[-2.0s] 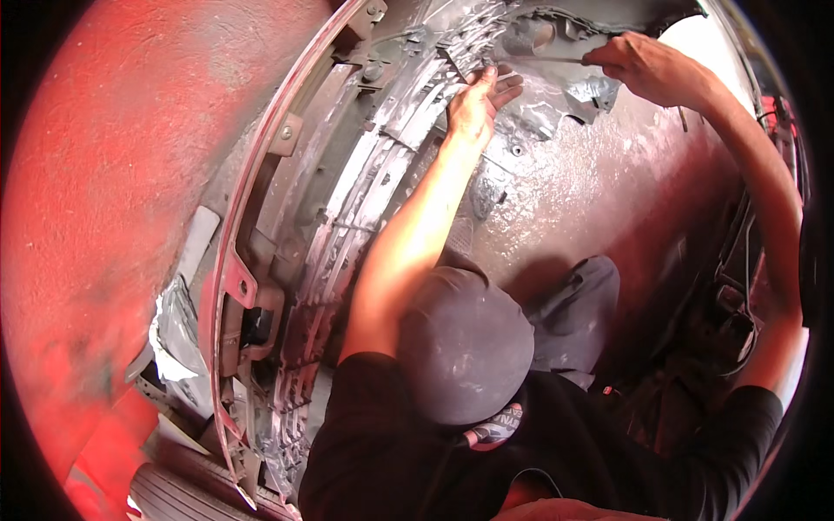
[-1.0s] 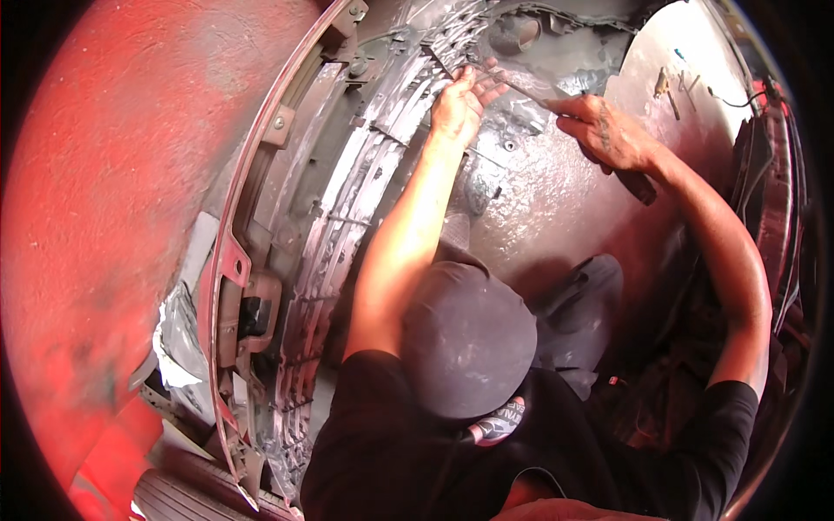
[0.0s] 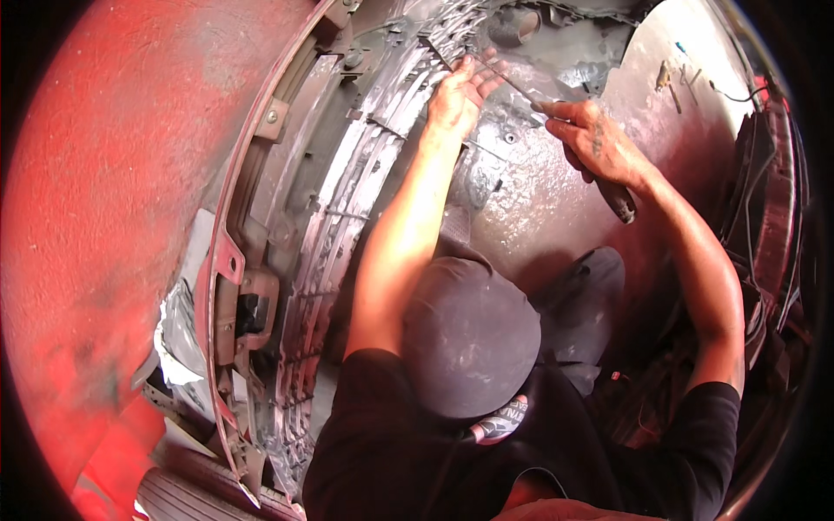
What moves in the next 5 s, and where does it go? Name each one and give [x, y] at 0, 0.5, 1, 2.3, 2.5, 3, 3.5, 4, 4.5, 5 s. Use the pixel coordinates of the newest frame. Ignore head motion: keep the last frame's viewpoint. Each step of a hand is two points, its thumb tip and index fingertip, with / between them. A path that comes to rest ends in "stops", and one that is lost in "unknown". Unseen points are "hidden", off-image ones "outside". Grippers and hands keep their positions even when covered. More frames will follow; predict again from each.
long screwdriver with dark handle and yellow end: [545, 111] [528, 120] [505, 128] [542, 64] [514, 52] [496, 56] [545, 103] [556, 78] [554, 61] [551, 52]
right hand: [552, 123]/[537, 108] [535, 135]/[521, 126] [505, 134]/[486, 132] [524, 65]/[514, 59] [492, 55]/[488, 44] [482, 59]/[487, 59] [566, 139]/[548, 101] [587, 99]/[561, 79] [586, 77]/[564, 53] [583, 67]/[563, 53]

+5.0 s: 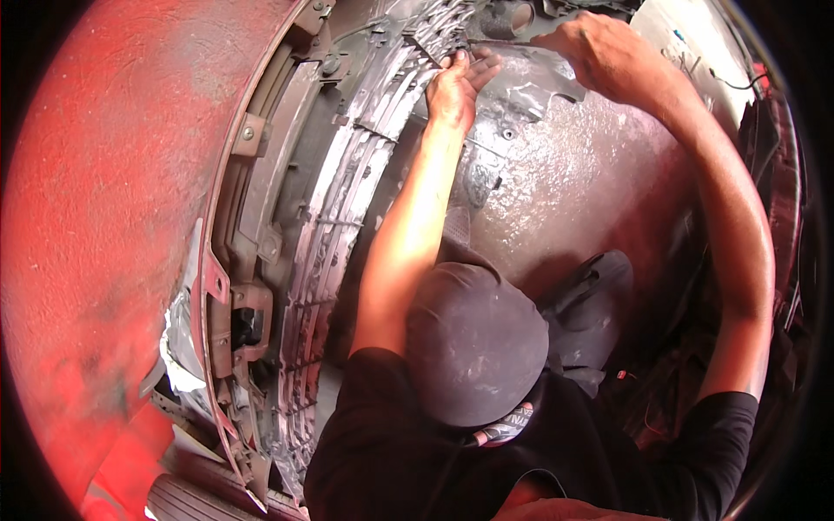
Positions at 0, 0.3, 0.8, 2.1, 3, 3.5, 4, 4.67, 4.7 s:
long screwdriver with dark handle and yellow end: [541, 43] [521, 27] [531, 50] [540, 39] [534, 68] [562, 108] [543, 78] [539, 118] [540, 120]
left hand: [459, 52]/[471, 51] [460, 53]/[471, 52] [455, 51]/[465, 50] [455, 51]/[468, 48] [455, 53]/[463, 46] [456, 56]/[466, 55] [442, 52]/[463, 48] [452, 53]/[462, 49] [452, 54]/[463, 49]
right hand: [576, 57]/[554, 43] [558, 34]/[557, 32] [558, 63]/[534, 52] [566, 41]/[543, 33] [557, 86]/[526, 63] [563, 113]/[552, 92] [538, 101]/[532, 90] [554, 132]/[539, 108] [555, 135]/[539, 111]

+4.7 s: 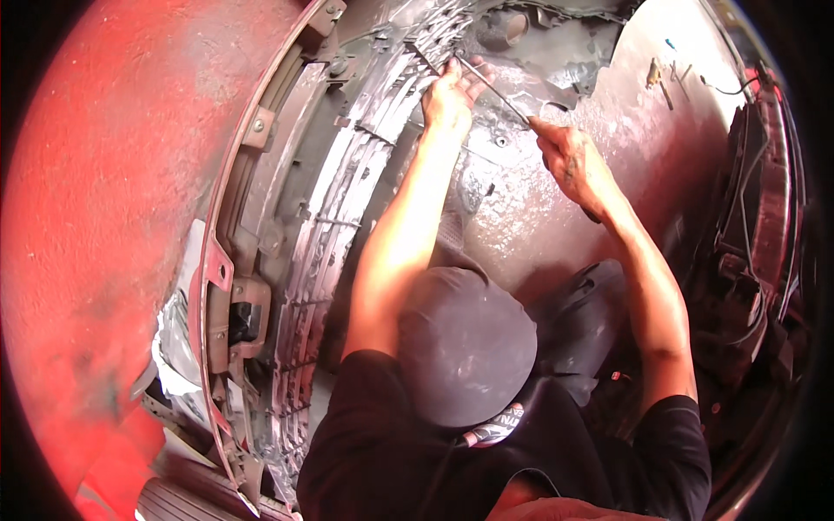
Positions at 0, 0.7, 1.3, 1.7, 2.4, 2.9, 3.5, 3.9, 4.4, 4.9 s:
long screwdriver with dark handle and yellow end: [534, 126] [521, 131] [582, 108] [559, 152] [563, 146] [591, 143] [570, 147] [573, 144] [588, 126] [584, 128]
left hand: [450, 62]/[461, 58] [449, 61]/[463, 66] [467, 75]/[470, 79] [447, 52]/[460, 55] [450, 67]/[463, 59] [455, 75]/[460, 57] [460, 72]/[463, 58] [461, 76]/[462, 59] [451, 66]/[458, 60] [453, 74]/[459, 65]
right hand: [549, 140]/[533, 118] [530, 145]/[516, 128] [568, 149]/[570, 100] [571, 185]/[572, 147] [584, 178]/[580, 141] [604, 177]/[606, 142] [587, 171]/[585, 143] [587, 170]/[586, 147] [597, 149]/[598, 125] [604, 149]/[590, 124]

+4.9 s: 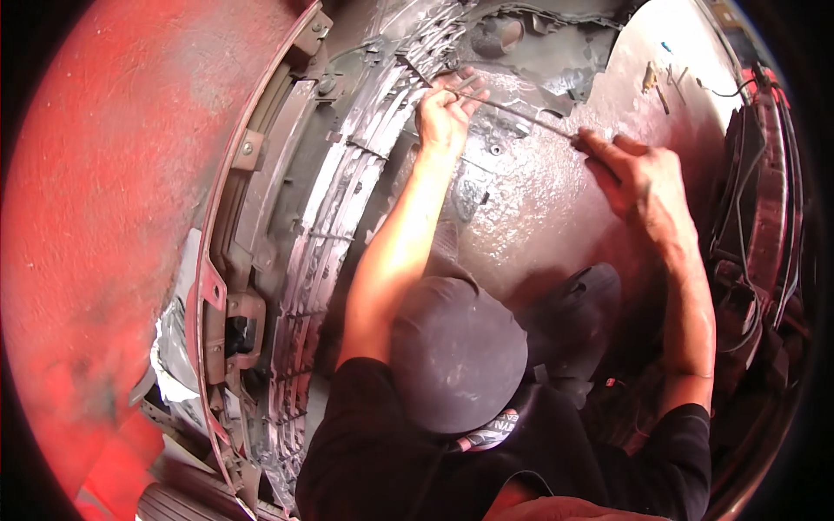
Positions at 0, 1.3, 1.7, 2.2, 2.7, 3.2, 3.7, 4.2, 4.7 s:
long screwdriver with dark handle and yellow end: [577, 141] [583, 76] [598, 95] [611, 134] [600, 94] [568, 54] [494, 10] [452, 18] [429, 21]
left hand: [447, 85]/[454, 75] [467, 90]/[466, 85] [448, 71]/[446, 73] [450, 68]/[441, 67] [470, 104]/[461, 100] [445, 75]/[456, 69] [461, 65]/[466, 64] [456, 66]/[462, 66] [447, 67]/[459, 64]
right hand: [597, 161]/[584, 136] [623, 96]/[629, 70] [639, 116]/[648, 93] [642, 162]/[655, 143] [633, 124]/[649, 102] [614, 68]/[616, 32] outside outside outside

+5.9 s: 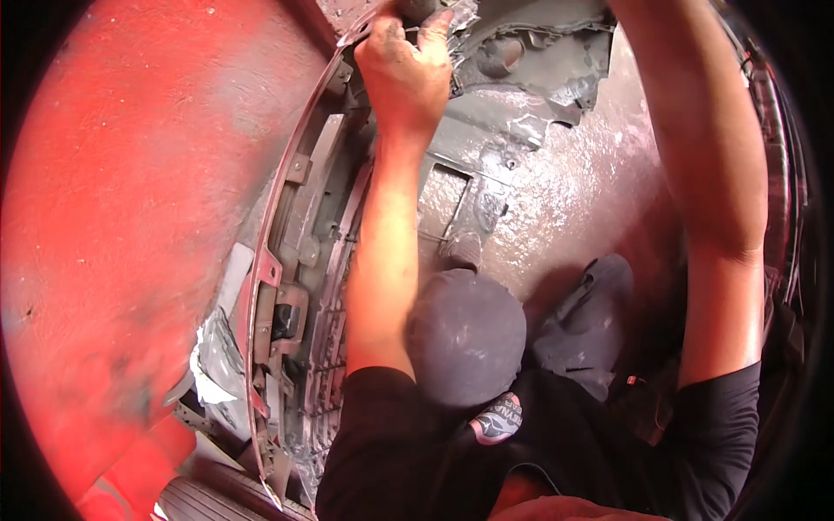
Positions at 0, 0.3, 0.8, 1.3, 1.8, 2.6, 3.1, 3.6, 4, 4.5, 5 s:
long screwdriver with dark handle and yellow end: [417, 10] [407, 16] [412, 55] [427, 57] [427, 99] [455, 98] [457, 133] [484, 177] [497, 185] stops
small black plastic clip: [460, 90] [460, 90] [460, 90] [459, 102] [483, 114] [497, 127] [505, 136] [508, 160] [514, 171] stops
left hand: [440, 21]/[413, 11] [435, 20]/[418, 13] [415, 42]/[403, 50] [439, 43]/[413, 36] [453, 87]/[448, 82] [456, 100]/[455, 88] [479, 127]/[477, 113] [494, 153]/[501, 148] [508, 162]/[510, 155] [501, 155]/[506, 157] [508, 161]/[511, 164]
right hand: outside outside [480, 102]/[469, 82] [467, 109]/[468, 104] [482, 103]/[467, 99] [459, 94]/[451, 92] [515, 135]/[500, 137] [538, 167]/[522, 156] [538, 172]/[532, 166] [533, 175]/[531, 167] [531, 181]/[525, 176]

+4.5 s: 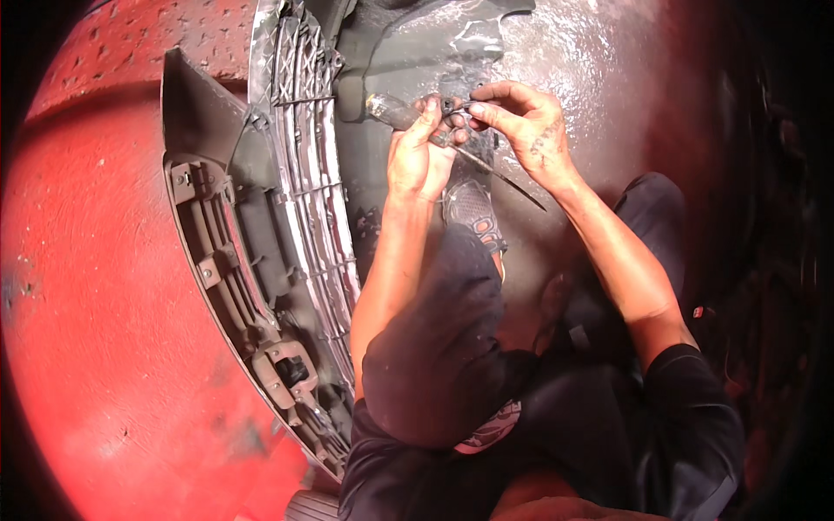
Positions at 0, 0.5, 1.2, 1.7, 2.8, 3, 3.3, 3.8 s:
long screwdriver with dark handle and yellow end: [443, 139] [449, 143] [455, 140] [466, 142] [484, 136] [500, 88] [504, 1] [466, 429]
small black plastic clip: [455, 107] [458, 113] [469, 117] [477, 113] [501, 115] hidden hidden hidden
left hand: [430, 101]/[441, 98] [440, 106]/[448, 105] [456, 109]/[458, 107] [462, 103]/[468, 105] [500, 101]/[506, 107] [536, 69]/[538, 73] outside [455, 438]/[508, 397]
right hand: [479, 108]/[474, 97] [477, 118]/[470, 113] [486, 119]/[479, 113] [492, 119]/[484, 109] [511, 117]/[508, 115] [549, 91]/[548, 82] [620, 73]/[603, 68] [622, 473]/[589, 476]

